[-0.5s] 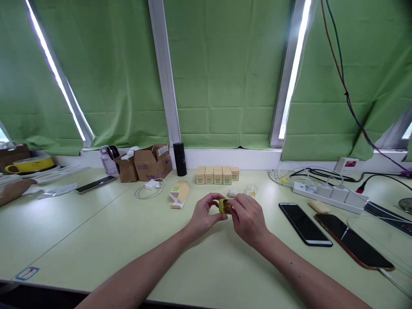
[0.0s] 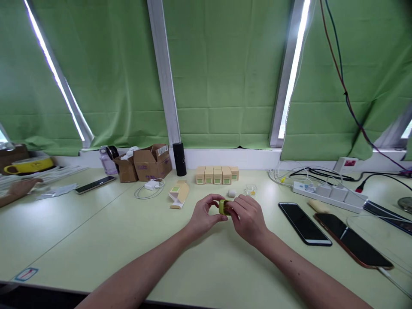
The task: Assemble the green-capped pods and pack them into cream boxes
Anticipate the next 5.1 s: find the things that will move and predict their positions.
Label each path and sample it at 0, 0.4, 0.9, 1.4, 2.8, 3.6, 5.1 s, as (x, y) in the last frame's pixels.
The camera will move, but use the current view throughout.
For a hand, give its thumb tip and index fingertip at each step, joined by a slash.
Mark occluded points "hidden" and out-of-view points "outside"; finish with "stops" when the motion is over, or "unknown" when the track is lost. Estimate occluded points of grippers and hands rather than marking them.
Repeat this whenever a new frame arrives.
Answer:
left hand: (228, 219)/(224, 202) (227, 220)/(224, 201) (223, 212)/(219, 198) (219, 204)/(220, 199) (221, 202)/(219, 207) (220, 202)/(219, 207) (222, 208)/(223, 196)
right hand: (231, 205)/(228, 210) (231, 206)/(227, 211) (231, 212)/(224, 197) (234, 207)/(227, 193) (233, 210)/(225, 199) stops

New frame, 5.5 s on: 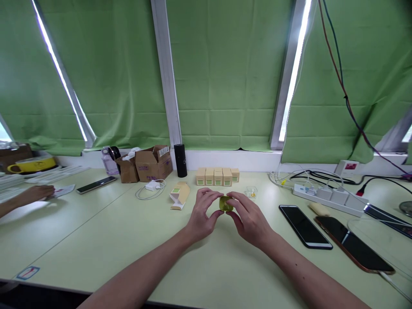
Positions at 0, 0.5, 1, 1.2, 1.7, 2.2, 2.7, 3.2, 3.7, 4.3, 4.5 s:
green cap with loop: (226, 204) (225, 205) (225, 204) (225, 204) (226, 203) (226, 202) (223, 202) (224, 203) (225, 209) (218, 198) (216, 197)
left hand: (221, 209)/(224, 196) (219, 209)/(224, 197) (220, 209)/(223, 197) (220, 210)/(223, 197) (221, 209)/(223, 196) (221, 208)/(222, 195) (219, 198)/(218, 205) (218, 201)/(219, 200) (221, 217)/(227, 200) (218, 203)/(217, 193) (216, 201)/(216, 192)
right hand: (233, 210)/(224, 203) (231, 211)/(222, 204) (231, 210)/(222, 206) (232, 210)/(223, 207) (232, 209)/(222, 204) (232, 209)/(224, 197) (231, 213)/(224, 196) (228, 208)/(226, 198) (228, 207)/(223, 203) (237, 201)/(234, 196) (239, 200)/(234, 192)

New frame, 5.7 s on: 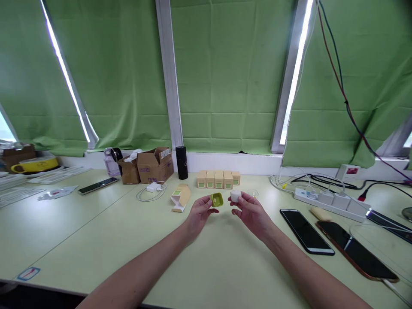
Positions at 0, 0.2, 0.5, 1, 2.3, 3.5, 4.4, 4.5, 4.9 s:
green cap with loop: (217, 200) (218, 201) (218, 200) (219, 201) (224, 205) (223, 201) (222, 205) stops
small white insert: (236, 197) (236, 196) (235, 199) (234, 199) (230, 206) (227, 205) (226, 208) stops
left hand: (213, 201)/(219, 198) (214, 201)/(219, 199) (215, 201)/(221, 200) (217, 200)/(223, 200) (224, 206)/(222, 200) (226, 208)/(226, 196) (226, 206)/(230, 199) (226, 206)/(230, 199) (228, 205)/(227, 197)
right hand: (239, 198)/(235, 195) (239, 201)/(236, 193) (235, 203)/(233, 195) (234, 200)/(231, 195) (227, 205)/(225, 205) (227, 203)/(226, 205) (230, 212)/(222, 202) stops

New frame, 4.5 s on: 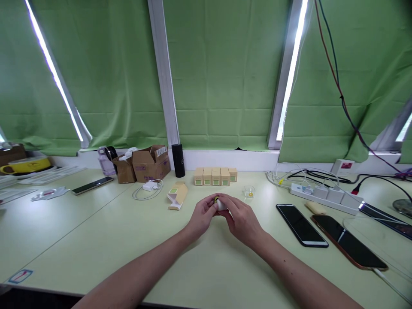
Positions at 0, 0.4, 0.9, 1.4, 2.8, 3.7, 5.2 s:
small white insert: (221, 205) (220, 204) (219, 204) (219, 205) (227, 195) hidden (216, 199)
left hand: (222, 202)/(225, 195) (223, 202)/(223, 194) (222, 202)/(222, 195) (225, 205)/(223, 194) (212, 196)/(213, 189) (218, 208)/(221, 195) (212, 194)/(216, 200)
right hand: (226, 208)/(217, 199) (226, 208)/(215, 198) (225, 208)/(215, 198) (225, 209)/(218, 200) (225, 200)/(230, 193) (229, 195)/(225, 205) (254, 199)/(251, 192)

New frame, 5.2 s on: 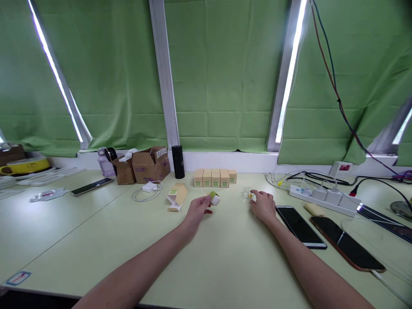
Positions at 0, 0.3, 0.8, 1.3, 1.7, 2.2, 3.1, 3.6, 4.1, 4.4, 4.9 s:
green cap with loop: (213, 197) (212, 196) (209, 192) (208, 192) (210, 193) (212, 196) (217, 200) (219, 201) (221, 200) stops
clear plastic pod base: (248, 194) (244, 192) (234, 194) (228, 201) (225, 205) (221, 208) (221, 207) (221, 207) (222, 206) stops
left hand: (212, 195)/(216, 201) (211, 194)/(214, 201) (207, 192)/(211, 196) (206, 192)/(211, 195) (208, 193)/(212, 197) (212, 195)/(214, 196) (216, 200)/(217, 199) (217, 201)/(218, 199) (219, 204)/(214, 195) (223, 208)/(217, 196) (222, 206)/(220, 196)
right hand: (253, 200)/(250, 193) (245, 192)/(247, 195) (242, 193)/(236, 187) (232, 199)/(233, 191) (222, 213)/(229, 195) (223, 208)/(227, 197) (223, 206)/(226, 196) (224, 205)/(226, 195) (226, 203)/(229, 192) (225, 201)/(227, 192) (224, 202)/(225, 197)

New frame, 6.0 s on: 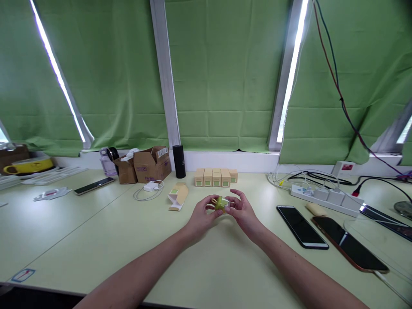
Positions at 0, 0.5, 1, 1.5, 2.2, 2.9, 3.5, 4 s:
clear plastic pod base: (224, 203) (220, 217) stops
open cream box: (178, 195) (178, 195) (178, 195) (182, 189) (232, 186) (217, 197) (214, 199) (212, 193)
left hand: (224, 209)/(220, 198) (220, 219)/(222, 208) (202, 196)/(197, 185) (183, 195)/(176, 184) (217, 204)/(222, 193) (213, 209)/(213, 200) (214, 214)/(214, 201) (210, 196)/(205, 181)
right hand: (226, 206)/(232, 192) (232, 199)/(236, 196) (231, 201)/(234, 198) (231, 200)/(234, 198) (221, 202)/(224, 192) (232, 207)/(230, 191) (237, 201)/(235, 193) (233, 198)/(233, 192)

